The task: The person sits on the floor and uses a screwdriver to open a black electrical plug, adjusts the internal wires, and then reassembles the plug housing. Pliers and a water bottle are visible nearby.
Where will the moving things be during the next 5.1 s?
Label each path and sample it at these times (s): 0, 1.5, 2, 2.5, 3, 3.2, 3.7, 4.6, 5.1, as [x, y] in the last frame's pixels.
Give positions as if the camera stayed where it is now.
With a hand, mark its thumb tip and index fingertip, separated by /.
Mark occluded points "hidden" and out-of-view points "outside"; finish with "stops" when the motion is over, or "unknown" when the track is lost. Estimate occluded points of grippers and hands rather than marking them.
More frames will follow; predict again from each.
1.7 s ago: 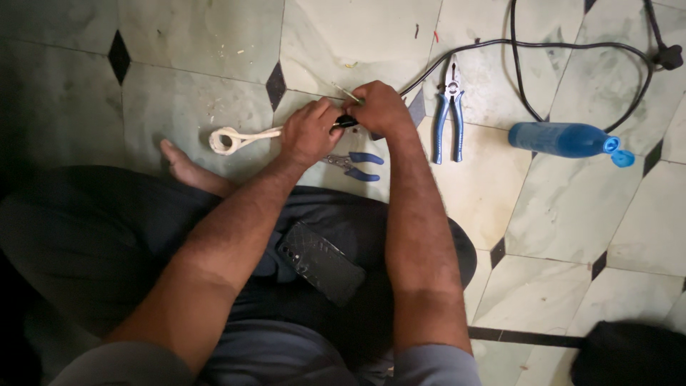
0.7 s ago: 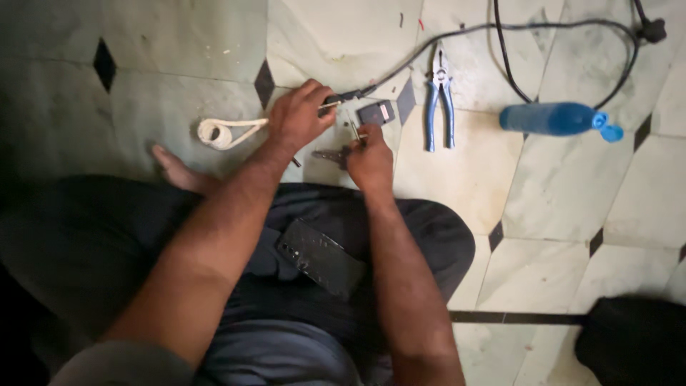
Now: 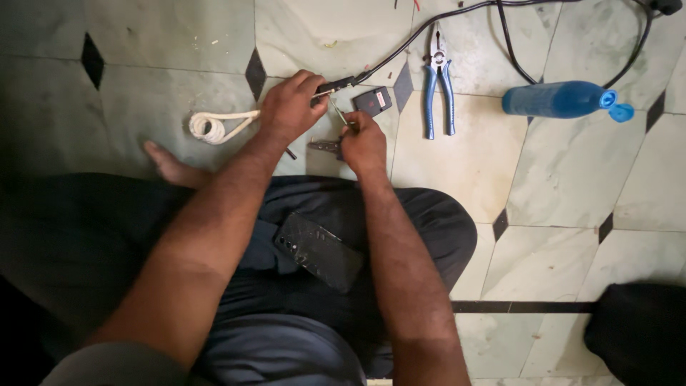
green-handled screwdriver: [346, 121] [341, 117] [340, 116] [339, 118] [338, 120] [333, 112] [333, 111] [333, 111] [336, 117]
right hand: [346, 128]/[347, 118] [341, 109]/[340, 123] [336, 114]/[336, 125] [331, 117]/[341, 121] [335, 123]/[341, 116] [333, 114]/[335, 121] [336, 116]/[338, 119] [335, 119]/[337, 106] [332, 123]/[339, 110]

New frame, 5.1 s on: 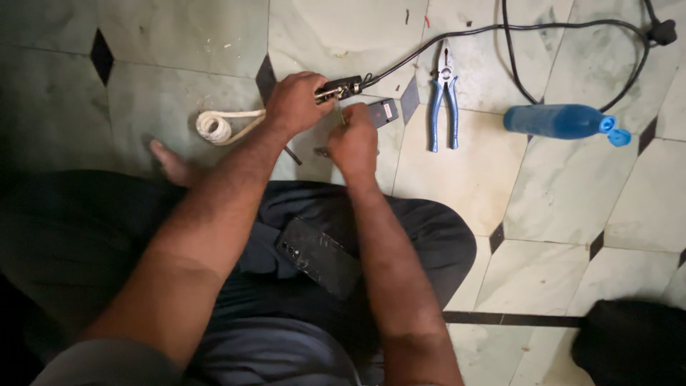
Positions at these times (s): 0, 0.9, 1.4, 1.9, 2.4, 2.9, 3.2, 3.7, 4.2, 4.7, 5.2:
green-handled screwdriver: [343, 118] [344, 113] [339, 105] [340, 105] [346, 116] [339, 106] [338, 105] [344, 113] [341, 106] [339, 107] [342, 114]
right hand: [339, 124]/[347, 111] [346, 123]/[343, 109] [341, 122]/[345, 106] [337, 131]/[344, 109] [341, 122]/[347, 107] [342, 125]/[341, 104] [340, 124]/[341, 105] [345, 115]/[342, 106] [344, 121]/[344, 108] [332, 137]/[341, 112] [347, 118]/[353, 105]

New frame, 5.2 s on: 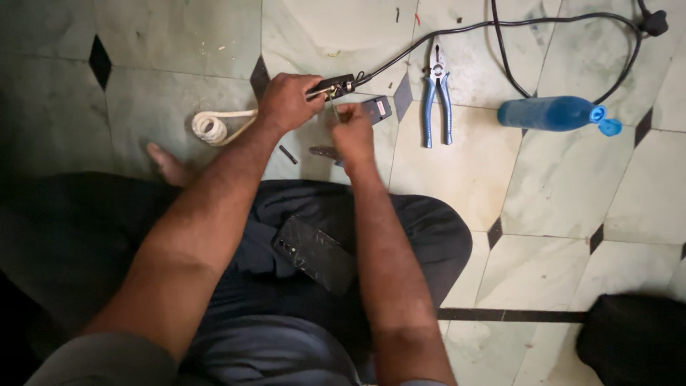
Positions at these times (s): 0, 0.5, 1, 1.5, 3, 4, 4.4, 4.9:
immersion heater with white coil, black housing and cord: [312, 93] [313, 93] [314, 96] [313, 95] [313, 102] [306, 106] stops
black housing cover with label: [375, 109] [375, 109] [375, 109] [375, 109] [378, 117] [328, 99] stops
green-handled screwdriver: [337, 114] [338, 112] [333, 109] [333, 110] hidden [358, 106] stops
left hand: [324, 97]/[323, 79] [326, 96]/[326, 80] [326, 97]/[325, 81] [325, 99]/[327, 82] [319, 102]/[325, 97] stops
right hand: [342, 118]/[347, 105] [341, 115]/[345, 106] [332, 123]/[335, 112] [329, 124]/[336, 103] [390, 115]/[384, 99] [334, 119]/[325, 83] [339, 111]/[330, 76] [342, 86]/[336, 102]

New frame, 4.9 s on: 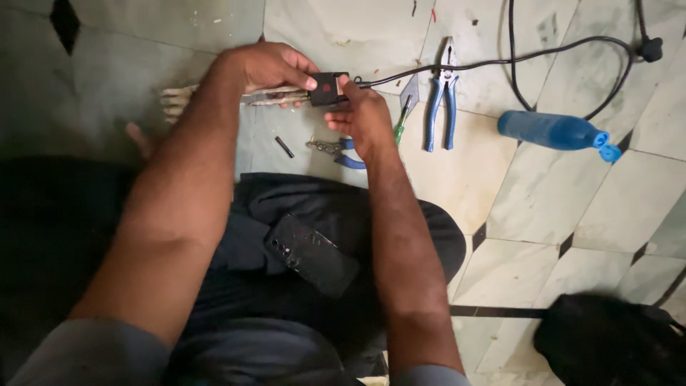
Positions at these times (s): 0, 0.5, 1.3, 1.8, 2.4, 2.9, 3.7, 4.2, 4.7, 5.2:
green-handled screwdriver: [401, 124] [401, 124] [396, 112] [356, 89] [405, 84] [366, 121] [349, 125] [344, 122] [344, 119] [345, 124]
left hand: [313, 86]/[321, 85] [314, 92]/[322, 86] [316, 98]/[321, 83] [317, 108]/[318, 81] [315, 109]/[318, 81] [320, 106]/[336, 74] stops
right hand: [344, 75]/[334, 91] [340, 81]/[337, 91] [393, 125]/[400, 130] [355, 93]/[350, 77] [383, 83]/[409, 76] [338, 125]/[349, 127] [326, 130]/[336, 134] [323, 126]/[327, 129] [325, 123]/[320, 136] [318, 127]/[320, 130]

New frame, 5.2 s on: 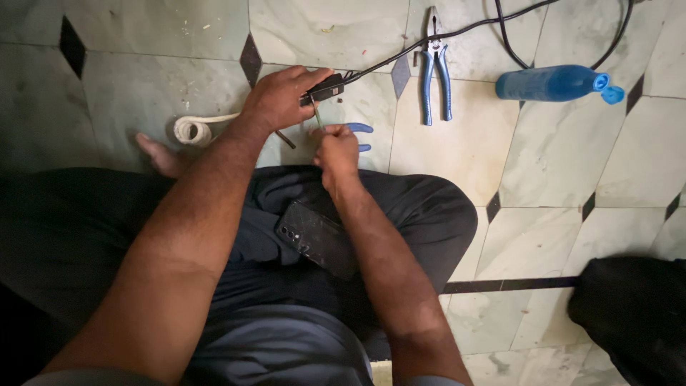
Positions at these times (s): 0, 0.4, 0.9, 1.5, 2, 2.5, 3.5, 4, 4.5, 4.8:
green-handled screwdriver: [319, 120] [321, 122] [320, 122] [320, 118] [318, 110] [321, 122] [354, 100] [408, 91] [408, 69] [422, 66]
left hand: [312, 107]/[330, 67] [312, 108]/[331, 67] [311, 109]/[330, 68] [314, 107]/[331, 67] [315, 106]/[332, 66] [314, 107]/[334, 67] [317, 94]/[323, 75] [320, 96]/[323, 77] stops
right hand: [315, 125]/[317, 128] [316, 130]/[321, 130] [318, 131]/[320, 130] [317, 120]/[320, 132] [317, 132]/[322, 122] [314, 124]/[323, 117] [353, 105]/[356, 108] [392, 87]/[390, 89] [394, 68]/[401, 66] [406, 68]/[411, 69]

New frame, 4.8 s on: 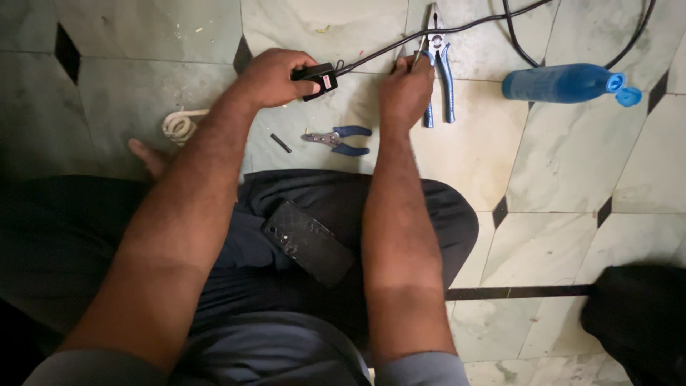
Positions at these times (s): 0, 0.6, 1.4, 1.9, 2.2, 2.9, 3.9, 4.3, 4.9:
green-handled screwdriver: [416, 59] [400, 50] [338, 74] [343, 68] [360, 70] [329, 105] [327, 103] [328, 102] [330, 91]
right hand: [400, 61]/[404, 62] [390, 53]/[399, 39] [322, 81]/[326, 75] [319, 77]/[331, 80] [348, 77]/[364, 69] [326, 107]/[327, 92] [319, 105]/[338, 107] [325, 107]/[338, 108] [329, 96]/[341, 106]

